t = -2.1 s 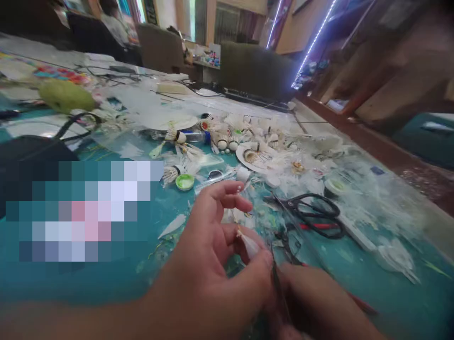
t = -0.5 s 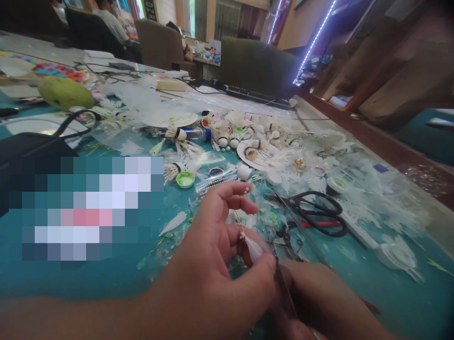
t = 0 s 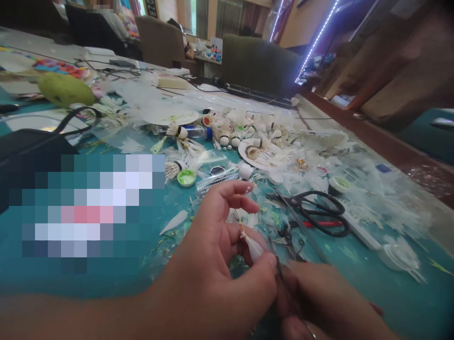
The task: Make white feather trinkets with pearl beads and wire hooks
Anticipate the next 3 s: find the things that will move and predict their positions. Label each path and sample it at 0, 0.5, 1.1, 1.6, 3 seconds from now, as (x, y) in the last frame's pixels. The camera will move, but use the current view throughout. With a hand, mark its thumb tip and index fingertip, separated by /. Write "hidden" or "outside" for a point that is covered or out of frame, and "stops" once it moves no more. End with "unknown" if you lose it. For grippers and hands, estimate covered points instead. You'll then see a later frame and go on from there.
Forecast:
white feather trinket with gold wire hook: (254, 248) (256, 251) (264, 255) (268, 255) (267, 262)
small metal scissors: (288, 293) (292, 265) (292, 261) (294, 257) (291, 261)
short strip of pearl beads: (249, 188) (252, 190) (263, 202) (265, 203) (267, 200)
left hand: (276, 255)/(253, 192) (277, 253)/(253, 195) (281, 262)/(263, 208) (275, 256)/(266, 206) (274, 265)/(266, 200)
right hand: (272, 333)/(288, 331) (279, 303)/(275, 304) (272, 284)/(287, 301) (271, 282)/(296, 298) (267, 288)/(294, 297)

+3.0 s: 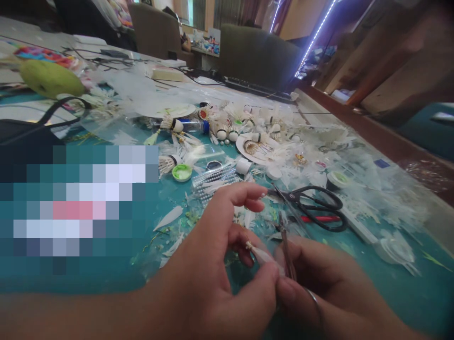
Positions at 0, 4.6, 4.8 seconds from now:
white feather trinket with gold wire hook: (264, 258) (252, 266) (253, 266)
small metal scissors: (288, 257) (276, 291) (276, 291)
short strip of pearl beads: (264, 195) (250, 203) (251, 203)
left hand: (271, 262)/(263, 195) (269, 275)/(253, 212) (267, 274)/(252, 211)
right hand: (263, 285)/(291, 293) (290, 335)/(285, 323) (295, 339)/(283, 322)

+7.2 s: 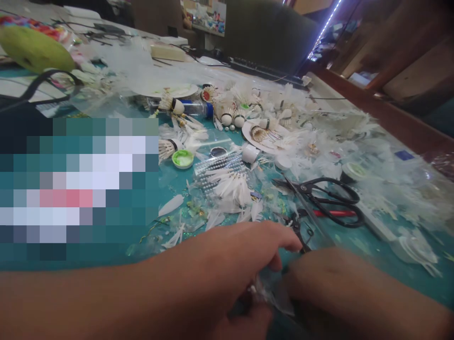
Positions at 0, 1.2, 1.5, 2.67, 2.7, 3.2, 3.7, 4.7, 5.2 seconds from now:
white feather trinket with gold wire hook: (264, 293) hidden hidden hidden hidden hidden hidden (289, 277) (292, 273)
small metal scissors: (284, 308) hidden hidden hidden hidden hidden hidden (313, 268) (316, 264)
short strip of pearl beads: hidden hidden hidden (307, 281) (307, 282) (308, 288) (303, 282) (284, 220) (277, 213)
left hand: (255, 304)/(301, 257) (261, 297)/(305, 286) (268, 309)/(307, 295) outside/(327, 339) outside outside (279, 335)/outside (306, 300)/(292, 222) (301, 290)/(283, 219)
right hand: outside/(282, 323) (285, 338)/(273, 318) (290, 331)/(288, 336) (297, 331)/outside (298, 334)/outside (300, 332)/outside outside/(291, 339) (285, 294)/(304, 313) (282, 291)/(297, 305)

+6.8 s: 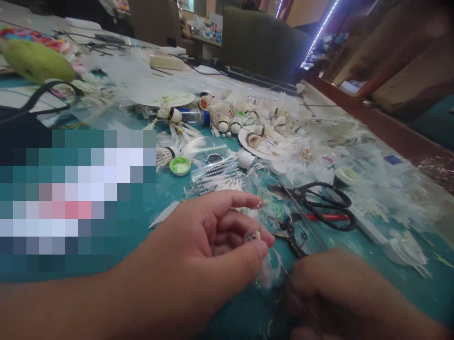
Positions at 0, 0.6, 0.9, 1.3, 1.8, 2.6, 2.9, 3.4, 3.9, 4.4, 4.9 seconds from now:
white feather trinket with gold wire hook: (267, 268) (266, 267) (271, 268) (257, 246) (248, 238) (265, 269) (269, 264) (267, 268) (265, 268) (271, 271) (274, 279)
small metal scissors: (297, 293) (294, 289) (296, 289) (292, 288) (302, 265) (333, 249) (334, 234) (329, 239) (340, 238) (331, 246) (343, 250)
short strip of pearl beads: (260, 204) (263, 209) (265, 209) (259, 209) (253, 205) (276, 235) (275, 231) (275, 237) (271, 224) (274, 227) (277, 239)
left hand: (279, 244)/(265, 208) (279, 244)/(266, 212) (281, 245)/(267, 211) (279, 250)/(261, 213) (274, 235)/(258, 207) (291, 277)/(281, 241) (298, 293)/(291, 243) (292, 279)/(283, 243) (283, 278)/(275, 229) (291, 289)/(278, 230) (269, 268)/(283, 245)
right hand: (279, 339)/(299, 339) (275, 335)/(291, 327) (268, 313)/(294, 316) (269, 316)/(294, 321) (283, 303)/(281, 286) (281, 270)/(288, 234) (287, 266)/(277, 231) (277, 273)/(273, 232) (286, 262)/(283, 239) (281, 268)/(279, 242) (286, 277)/(285, 249)

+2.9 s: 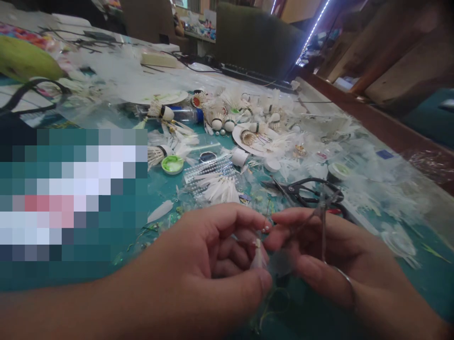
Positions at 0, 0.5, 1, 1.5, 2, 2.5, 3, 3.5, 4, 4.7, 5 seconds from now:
white feather trinket with gold wire hook: (260, 261) (258, 265) (256, 264) (262, 267) (265, 274) (269, 276) (271, 277) stops
small metal scissors: (323, 229) (318, 234) (330, 232) (320, 240) (332, 244) (344, 255) (348, 250) (362, 256) (333, 236) (356, 254) (341, 241)
short strip of pearl beads: (266, 228) (266, 233) (262, 221) (266, 224) (268, 236) (266, 241) (269, 242) (270, 247) stops
left hand: (287, 288)/(282, 239) (282, 274)/(274, 239) (273, 274)/(267, 225) (280, 285)/(270, 227) (260, 264)/(274, 241) (264, 255)/(275, 241) (268, 254)/(285, 244) (268, 256)/(284, 249) (272, 255)/(294, 255) (269, 253)/(284, 249) (270, 253)/(288, 251)
right hand: (278, 262)/(268, 227) (268, 269)/(265, 229) (277, 258)/(275, 235) (272, 264)/(271, 238) (277, 272)/(276, 245) (293, 314)/(287, 258) (284, 314)/(286, 257) (291, 305)/(293, 260) (274, 282)/(283, 244) (302, 317)/(293, 271) (291, 339)/(290, 263)

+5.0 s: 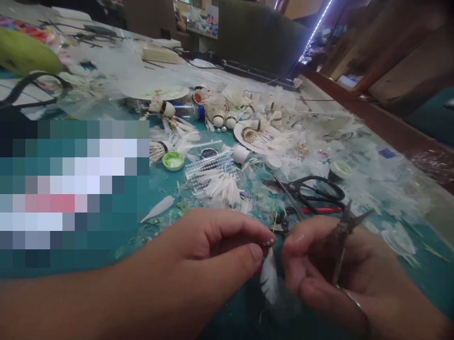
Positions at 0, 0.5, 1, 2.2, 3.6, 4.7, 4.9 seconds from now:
white feather trinket with gold wire hook: (270, 276) (269, 276) (269, 275) (265, 268) (257, 243) stops
small metal scissors: (343, 238) (326, 234) (318, 237) (304, 236) hidden (283, 294) (282, 290)
short strip of pearl beads: (269, 242) (269, 243) (268, 241) (267, 240) (251, 214) stops
left hand: (270, 249)/(289, 248) (271, 251)/(292, 249) (292, 272)/(295, 254) (275, 270)/(278, 251) (268, 258)/(259, 221) (272, 259)/(261, 217) (272, 254)/(262, 220)
right hand: (290, 332)/(291, 258) (271, 282)/(272, 246) (268, 274)/(268, 245) (265, 260)/(261, 239) unknown

